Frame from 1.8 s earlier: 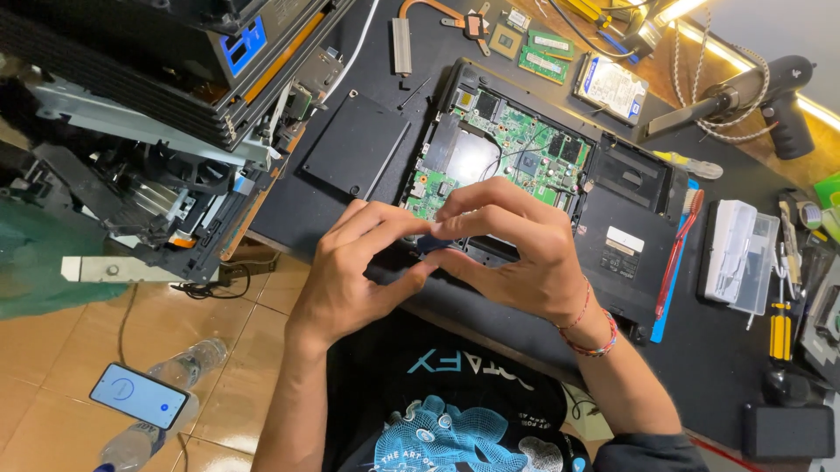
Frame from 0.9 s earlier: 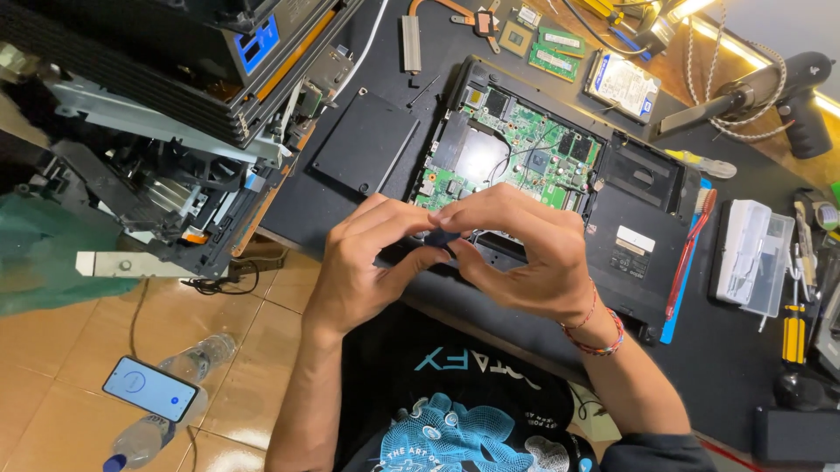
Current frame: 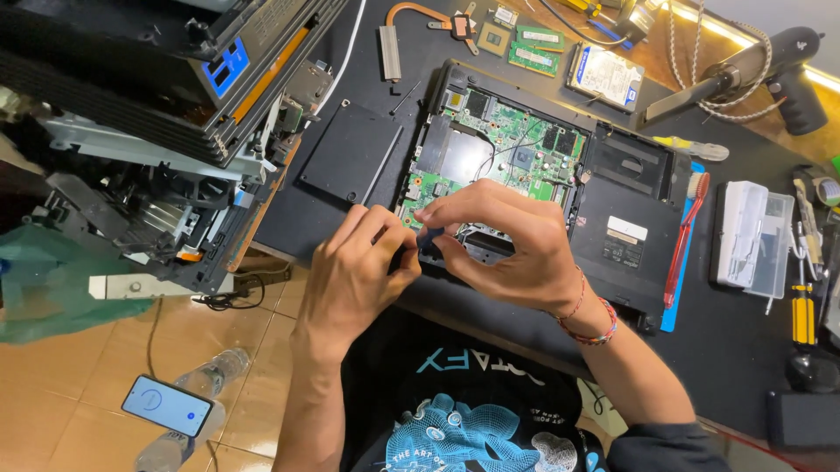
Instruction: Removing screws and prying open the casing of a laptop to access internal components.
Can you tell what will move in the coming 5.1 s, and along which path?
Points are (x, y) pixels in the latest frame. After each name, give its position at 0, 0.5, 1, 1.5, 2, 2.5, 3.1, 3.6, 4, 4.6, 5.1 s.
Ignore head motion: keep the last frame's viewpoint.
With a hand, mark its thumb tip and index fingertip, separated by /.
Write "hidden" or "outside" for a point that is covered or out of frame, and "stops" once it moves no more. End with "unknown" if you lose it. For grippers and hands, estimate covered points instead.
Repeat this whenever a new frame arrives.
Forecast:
blue-handled screwdriver: (428, 236) (434, 233) (441, 232) (632, 235) (795, 291) (808, 336) (723, 260) (506, 226) (486, 223) (588, 230) (775, 270)
small black plastic hinge cover: (393, 250) (393, 250) (393, 250) (393, 250) (393, 250) (393, 250) (393, 250) (399, 246) (401, 243) (489, 240) (605, 247)
left hand: (407, 244)/(404, 241) (404, 243)/(403, 247) (405, 243)/(402, 243) (538, 237)/(547, 236) (731, 318)/(756, 318) (730, 313)/(745, 316) (572, 212)/(599, 215) (436, 268)/(413, 222) (429, 261)/(413, 231) (499, 239)/(522, 224) (638, 236)/(653, 241)
right hand: (445, 225)/(430, 225) (445, 225)/(434, 221) (455, 221)/(441, 220) (635, 232)/(653, 220) (815, 300)/(830, 289) (829, 346)/(838, 340) (736, 265)/(752, 256) (511, 229)/(524, 212) (499, 229)/(510, 207) (610, 233)/(630, 211) (806, 275)/(823, 266)

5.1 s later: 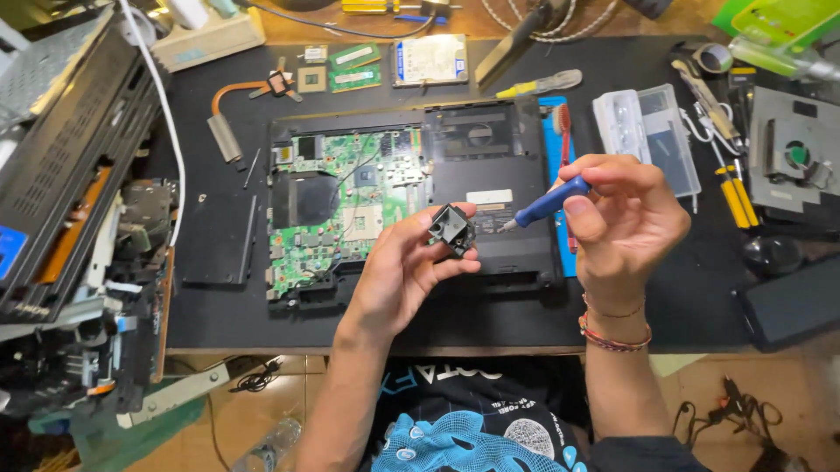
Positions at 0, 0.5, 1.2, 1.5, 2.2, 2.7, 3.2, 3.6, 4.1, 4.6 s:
blue-handled screwdriver: (549, 203) (723, 204) (732, 213) (690, 218) (296, 259) (329, 222) (341, 217) (341, 218) (342, 215) (352, 210)
small black plastic hinge cover: (451, 228) (573, 225) (607, 229) (619, 231) stops
left hand: (430, 219)/(467, 212) (579, 218)/(600, 203) (628, 245)/(644, 226) (536, 234)/(535, 227) (251, 326)/(239, 308) (272, 307)/(253, 307) (232, 309)/(216, 283) (232, 309)/(218, 290) (227, 309)/(216, 291) (250, 298)/(244, 295)
right hand: (574, 197)/(588, 180) (754, 205)/(775, 190) (769, 207)/(789, 202) (722, 213)/(746, 204) (304, 245)/(301, 237) (335, 201)/(351, 190) (344, 193)/(368, 183) (345, 196)/(367, 185) (345, 194)/(367, 182) (359, 189)/(378, 180)

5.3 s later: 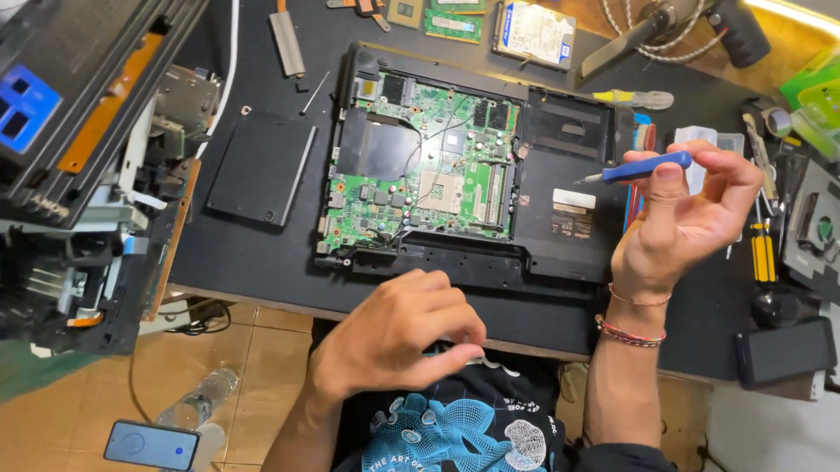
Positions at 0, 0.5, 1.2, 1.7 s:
blue-handled screwdriver: (640, 169) (769, 195) (684, 131) (591, 64)
left hand: (482, 349)/(470, 343) outside (623, 277)/(624, 282) (585, 266)/(588, 266)
right hand: (674, 157)/(696, 163) (802, 190)/(838, 197) (692, 129)/(729, 125) (602, 68)/(624, 44)

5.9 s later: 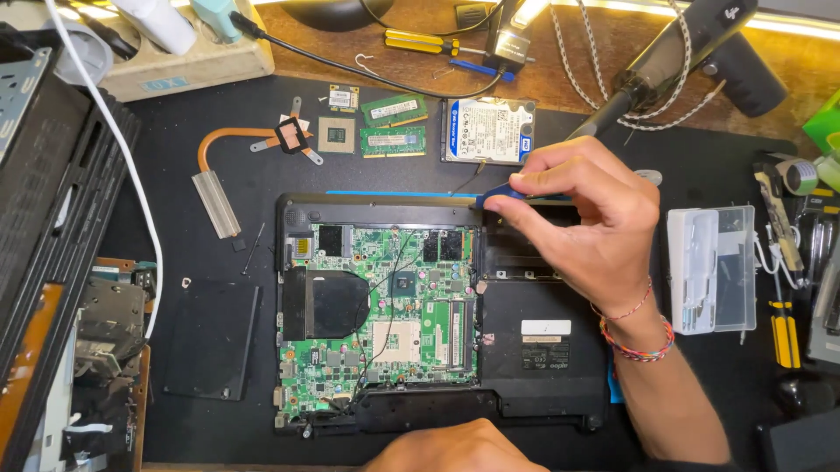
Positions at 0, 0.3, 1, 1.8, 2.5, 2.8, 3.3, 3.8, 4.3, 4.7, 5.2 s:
blue-handled screwdriver: (499, 195) (488, 198) (503, 194) (476, 206) (483, 198) (487, 202) (495, 191) (491, 198) (490, 206) (482, 210) (491, 196)
left hand: outside outside (482, 204)/(479, 201) (499, 214)/(470, 198) (489, 219)/(455, 195) (488, 219)/(463, 206) (448, 227)/(456, 198) (455, 225)/(452, 196) (459, 229)/(457, 198) (485, 212)/(470, 207) (456, 210)/(477, 182)
right hand: (489, 197)/(513, 183) (482, 202)/(505, 192) (471, 211)/(497, 188) (474, 190)/(474, 193) (464, 201)/(477, 184) (472, 204)/(479, 190) (488, 189)/(500, 161) (490, 194)/(511, 177) (500, 205)/(498, 190) (490, 210)/(481, 204) (490, 202)/(496, 183)

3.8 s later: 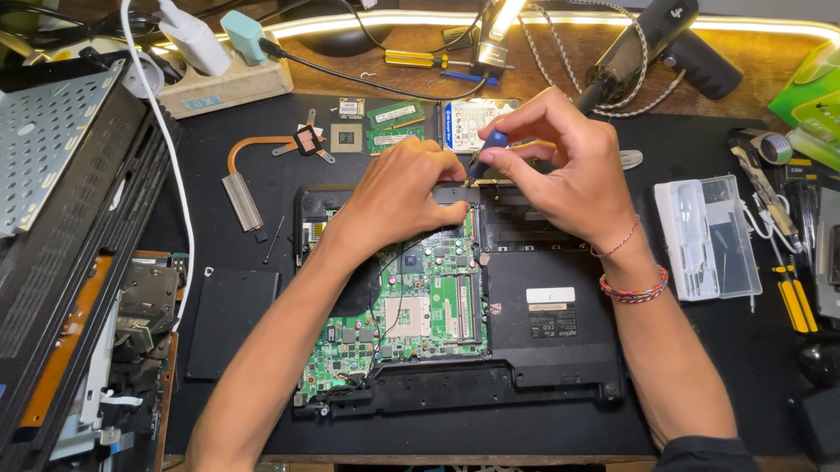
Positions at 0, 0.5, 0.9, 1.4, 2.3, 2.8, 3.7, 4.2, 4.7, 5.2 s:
blue-handled screwdriver: (486, 156) (485, 162) (478, 166) (485, 152) (760, 181) (824, 238) (678, 152) (676, 159) (669, 166) (665, 152)
left hand: (459, 206)/(455, 182) (463, 209)/(460, 183) (484, 183)/(470, 180) (458, 183)/(474, 156) (612, 250)/(601, 245) (655, 331)/(659, 304) (559, 185)/(582, 179) (562, 186)/(576, 179) (564, 190)/(576, 175) (567, 188)/(586, 169)
right hand: (484, 154)/(500, 135) (494, 162)/(490, 146) (485, 167)/(477, 158) (484, 159)/(487, 139) (795, 168)/(818, 144) outside (683, 135)/(694, 119) (676, 145)/(686, 129) (681, 150)/(675, 143) (674, 139)/(675, 127)

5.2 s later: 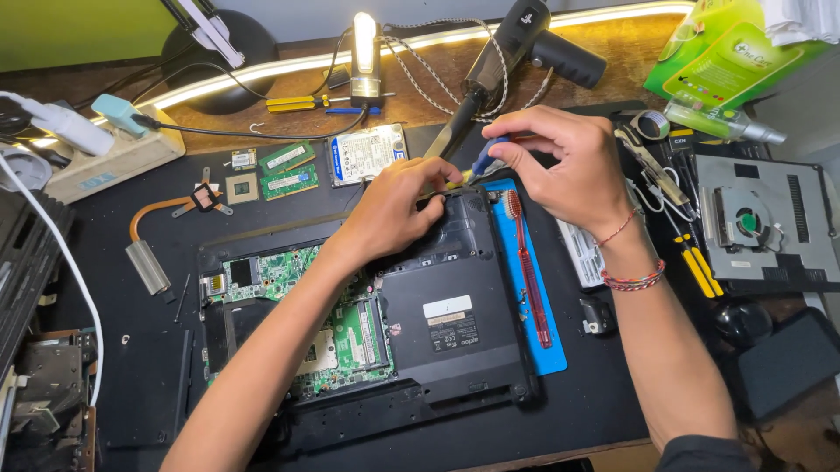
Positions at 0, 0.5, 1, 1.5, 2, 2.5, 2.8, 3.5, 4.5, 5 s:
blue-handled screwdriver: (486, 157) (494, 155) (380, 236) (155, 250) (131, 235) (112, 248) (105, 247) (94, 252) (88, 258) (107, 245)
left hand: (441, 200)/(456, 179) (424, 194)/(447, 181) (156, 270)/(184, 245) (175, 287)/(186, 244) (166, 279)/(181, 241) (163, 279)/(180, 241) (159, 277)/(178, 242) (127, 263)/(146, 256) (126, 245)/(144, 232) (145, 245)/(155, 235)
right hand: (490, 145)/(487, 134) (500, 139)/(499, 122) (386, 225)/(390, 200) (155, 243)/(136, 218) (128, 222)/(116, 196) (105, 235)/(93, 212) (98, 232)/(84, 214) (88, 246)/(79, 229) (95, 244)/(77, 247) (106, 245)/(104, 230)

